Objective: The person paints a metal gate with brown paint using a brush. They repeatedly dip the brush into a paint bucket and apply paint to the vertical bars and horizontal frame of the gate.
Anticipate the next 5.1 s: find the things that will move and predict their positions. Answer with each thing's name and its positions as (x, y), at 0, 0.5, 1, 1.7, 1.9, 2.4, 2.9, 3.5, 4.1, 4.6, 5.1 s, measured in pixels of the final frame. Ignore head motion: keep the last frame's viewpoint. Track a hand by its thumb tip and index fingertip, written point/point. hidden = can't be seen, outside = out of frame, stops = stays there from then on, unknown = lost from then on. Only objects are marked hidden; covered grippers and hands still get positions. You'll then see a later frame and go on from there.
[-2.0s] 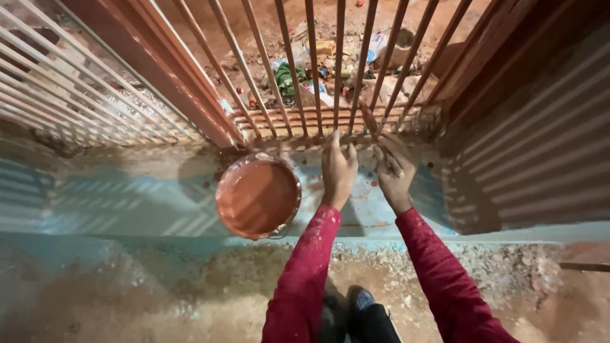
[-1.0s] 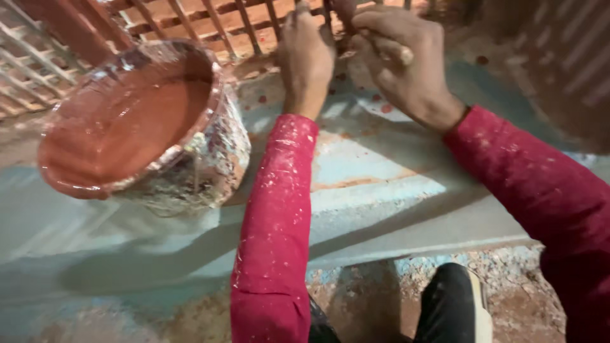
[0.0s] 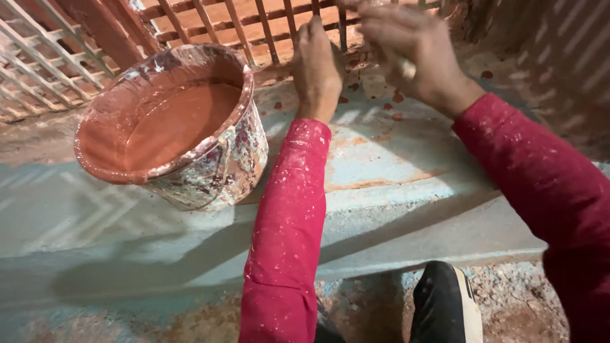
wooden-handled paintbrush: (376, 32) (378, 26) (345, 38) (384, 54) (396, 36) (410, 26) (406, 39) (407, 31) (419, 38) (429, 29) hidden
left hand: (326, 51)/(316, 21) (294, 30)/(293, 4) (285, 30)/outside (341, 34)/(332, 7) (336, 38)/(328, 8) (342, 44)/(336, 11) (338, 41)/(331, 12) (336, 43)/(327, 13) (339, 43)/(335, 14) (343, 42)/(342, 8) (347, 44)/(342, 8)
right hand: (370, 40)/(358, 32) (368, 30)/(365, 24) (351, 66)/(331, 46) (390, 77)/(376, 57) (395, 52)/(385, 35) (400, 34)/(401, 14) (402, 44)/(397, 30) (400, 43)/(397, 27) (416, 36)/(411, 35) (411, 15)/(412, 17) unknown

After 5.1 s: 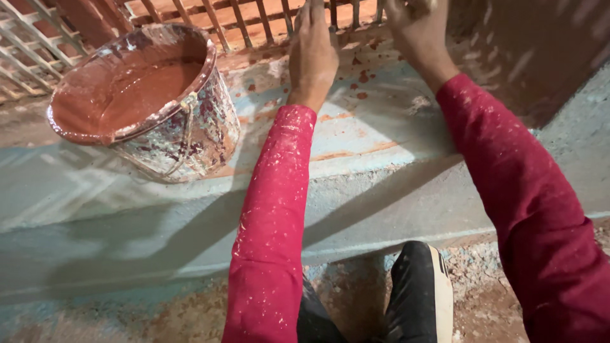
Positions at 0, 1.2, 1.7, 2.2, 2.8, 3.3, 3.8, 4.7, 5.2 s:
wooden-handled paintbrush: hidden (385, 35) (385, 26) (364, 33) (370, 25) (369, 23) (394, 30) (388, 34) (398, 23)
left hand: (322, 33)/outside (327, 35)/(325, 26) (309, 36)/(307, 19) (312, 38)/(310, 30) (313, 37)/(310, 24) (312, 38)/(308, 20) (313, 40)/(309, 10) (347, 25)/(347, 5) (351, 22)/outside

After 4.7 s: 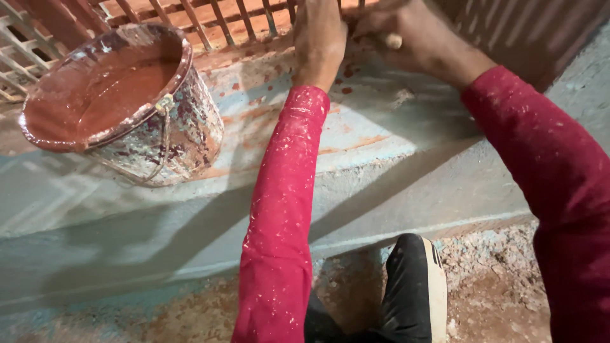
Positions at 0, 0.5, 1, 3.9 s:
wooden-handled paintbrush: (372, 27) (382, 15) hidden (413, 18)
left hand: (331, 19)/outside (336, 16)/outside (332, 16)/outside (342, 28)/(337, 12)
right hand: (373, 44)/(359, 27) (383, 24)/outside unknown

